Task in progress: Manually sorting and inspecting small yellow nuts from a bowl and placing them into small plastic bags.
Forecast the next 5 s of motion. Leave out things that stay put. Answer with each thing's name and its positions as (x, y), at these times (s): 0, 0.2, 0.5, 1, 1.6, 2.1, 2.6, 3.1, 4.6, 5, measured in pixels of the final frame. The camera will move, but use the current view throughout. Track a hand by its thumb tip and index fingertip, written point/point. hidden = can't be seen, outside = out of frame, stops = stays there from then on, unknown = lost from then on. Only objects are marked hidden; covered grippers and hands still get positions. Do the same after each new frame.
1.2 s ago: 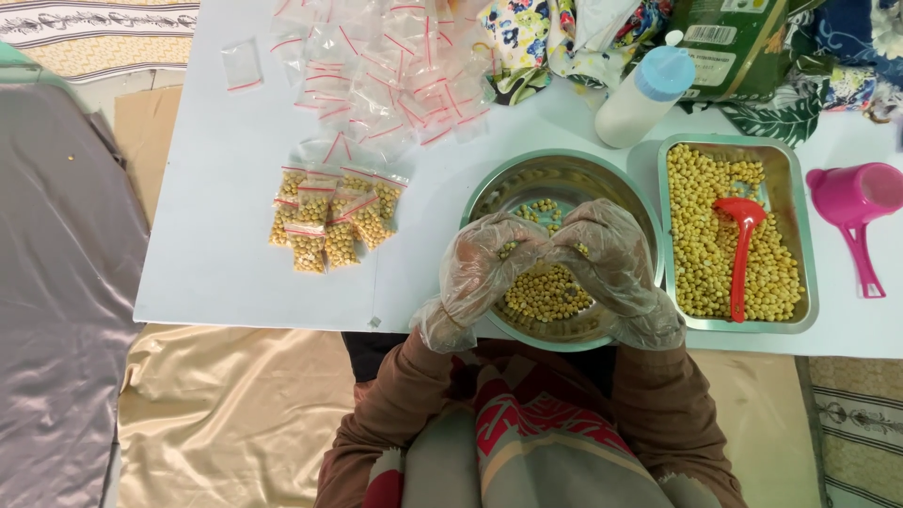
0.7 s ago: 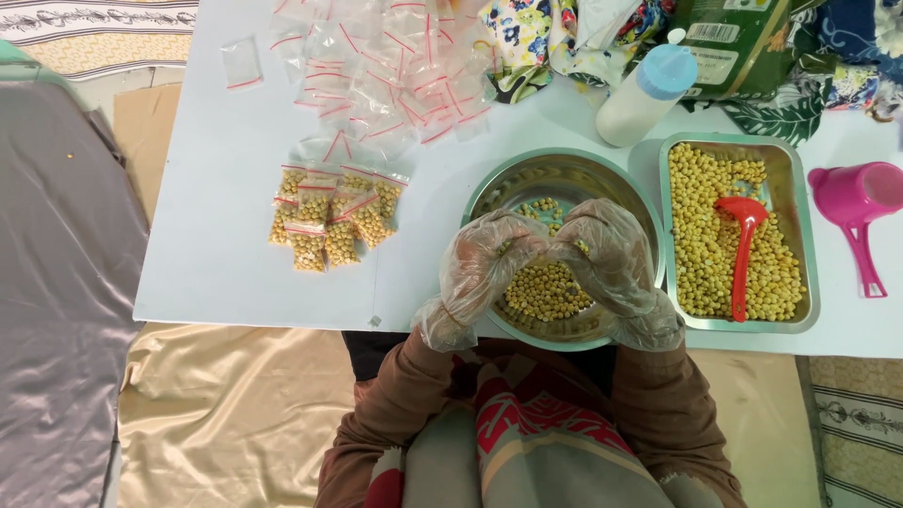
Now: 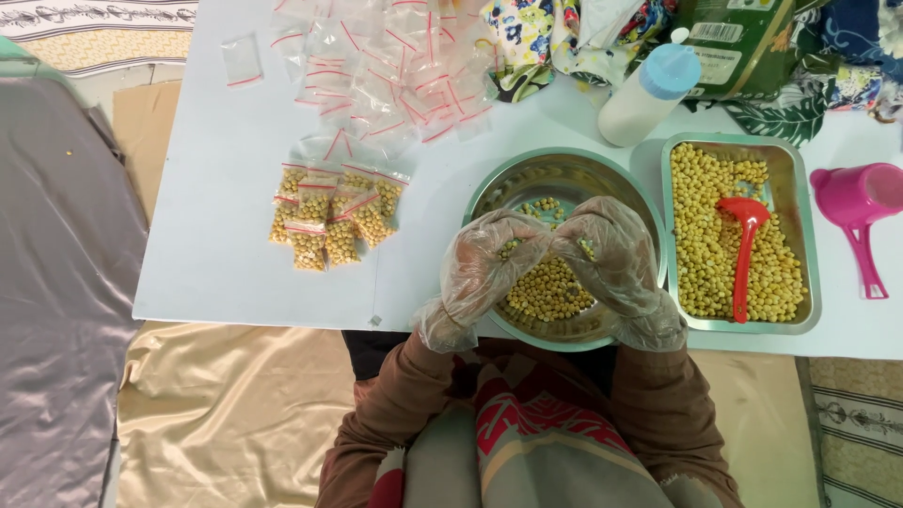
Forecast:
left hand: (547, 242)/(546, 232) (546, 238)/(543, 229) (551, 240)/(549, 231) (549, 236)/(548, 224) (547, 237)/(550, 226) (547, 233)/(545, 221) (549, 235)/(547, 226) (547, 239)/(547, 228) (567, 267)/(562, 228) (559, 267)/(557, 229)
right hand: (555, 224)/(568, 217) (551, 234)/(567, 234) (548, 240)/(555, 237) (554, 234)/(564, 226) (553, 237)/(557, 233) (561, 224)/(572, 227) (546, 246)/(553, 217) (551, 241)/(555, 236) (551, 235)/(559, 227) (566, 241)/(553, 223)

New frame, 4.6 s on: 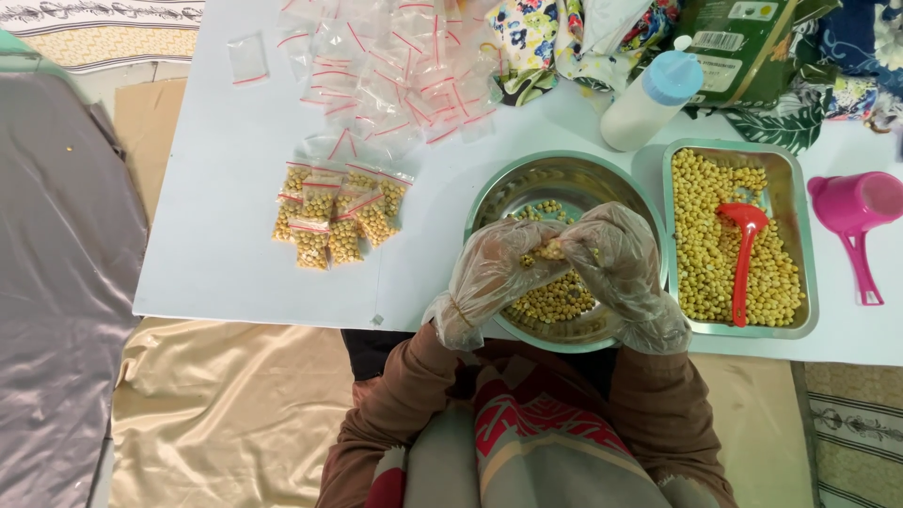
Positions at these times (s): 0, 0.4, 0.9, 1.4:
left hand: (570, 267)/(566, 229) (562, 267)/(560, 229) (557, 240)/(558, 220) (551, 232)/(549, 222)

